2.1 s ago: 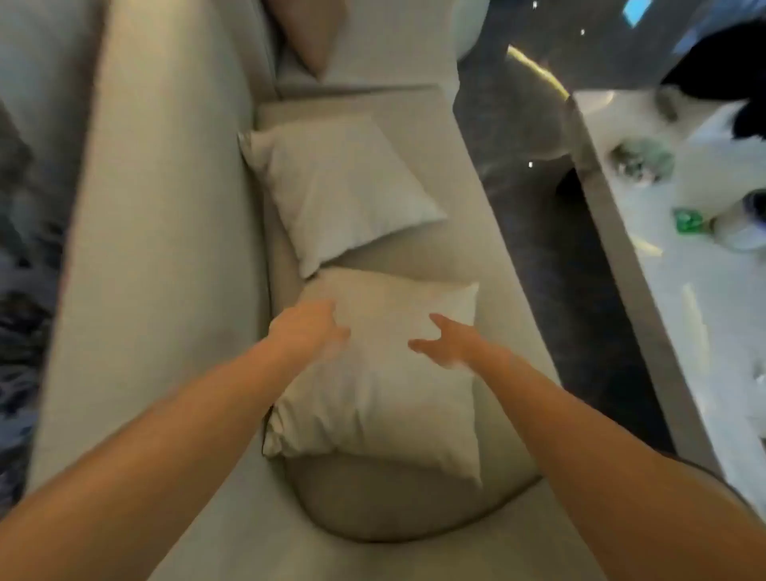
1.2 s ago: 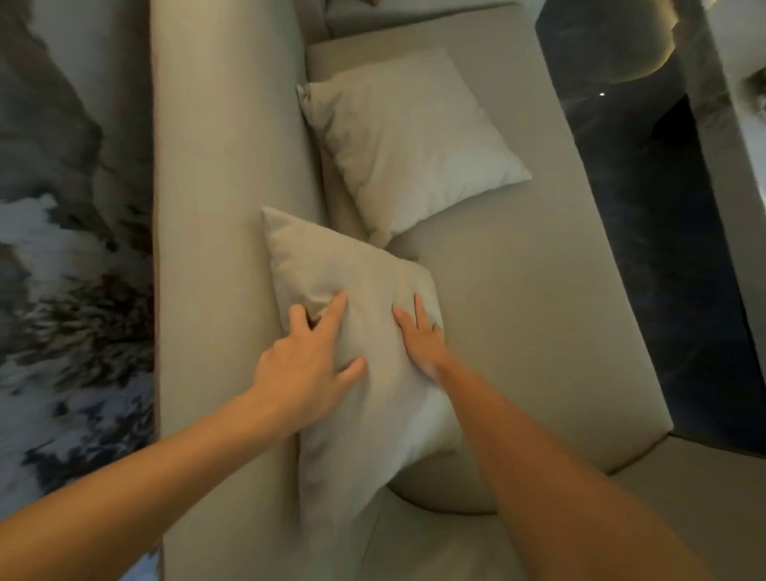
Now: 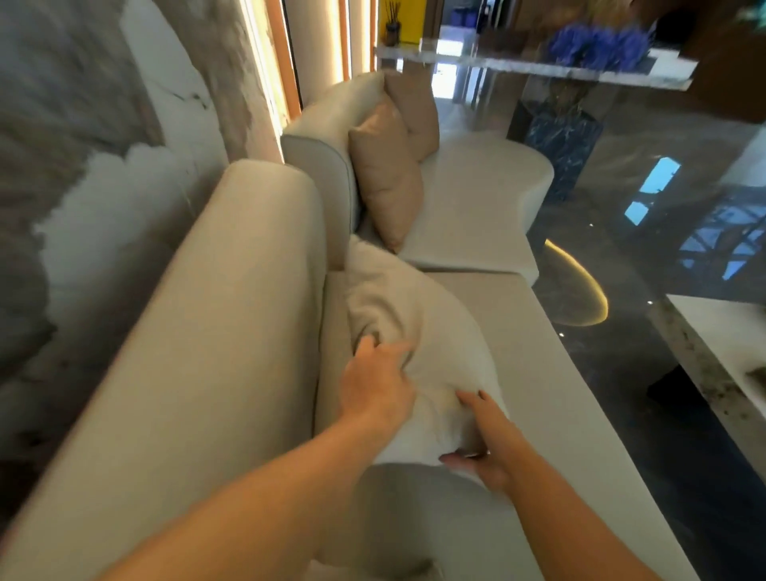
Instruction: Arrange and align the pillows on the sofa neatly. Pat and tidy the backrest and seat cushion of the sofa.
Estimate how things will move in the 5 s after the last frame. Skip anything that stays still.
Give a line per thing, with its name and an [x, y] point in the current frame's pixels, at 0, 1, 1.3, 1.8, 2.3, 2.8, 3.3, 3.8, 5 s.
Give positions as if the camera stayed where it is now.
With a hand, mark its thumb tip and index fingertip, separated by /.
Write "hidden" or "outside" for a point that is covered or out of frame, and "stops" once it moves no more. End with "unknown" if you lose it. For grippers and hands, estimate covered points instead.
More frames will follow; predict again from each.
beige square pillow: [419, 353] [356, 356] stops

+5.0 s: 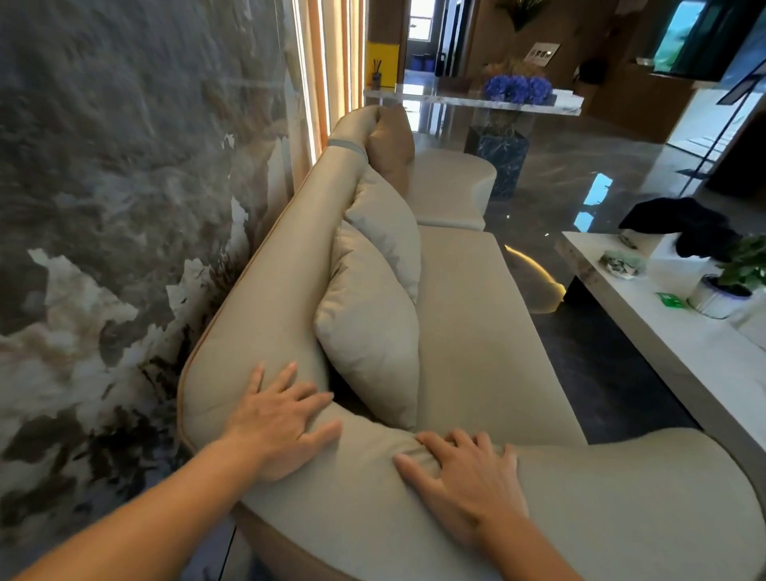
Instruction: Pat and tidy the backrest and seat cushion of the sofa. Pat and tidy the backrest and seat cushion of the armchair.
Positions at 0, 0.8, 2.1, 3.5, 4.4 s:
left hand: [336, 415]/[334, 387] [365, 443]/[338, 424] [359, 377]/[350, 377] unknown
right hand: [400, 452]/[415, 427] [415, 479]/[425, 453] [438, 399]/[443, 406] unknown

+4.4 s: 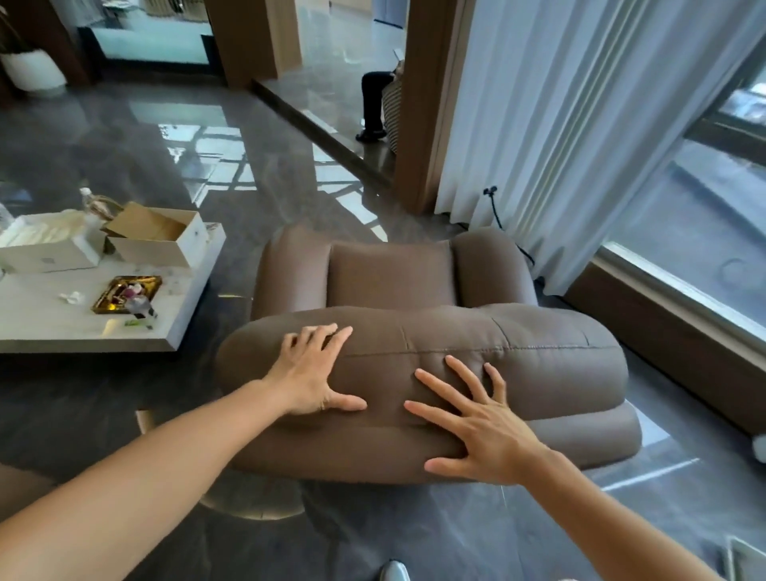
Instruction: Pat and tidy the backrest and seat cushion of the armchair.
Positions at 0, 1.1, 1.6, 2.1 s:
brown leather armchair: [413, 353] [493, 341] [484, 302] [438, 316]
left hand: [366, 403]/[349, 326] [479, 431]/[490, 392] [433, 380]/[429, 366] [352, 420]/[358, 384]
right hand: [424, 460]/[408, 401] [537, 381]/[546, 364] [485, 378]/[495, 351] [399, 424]/[403, 408]

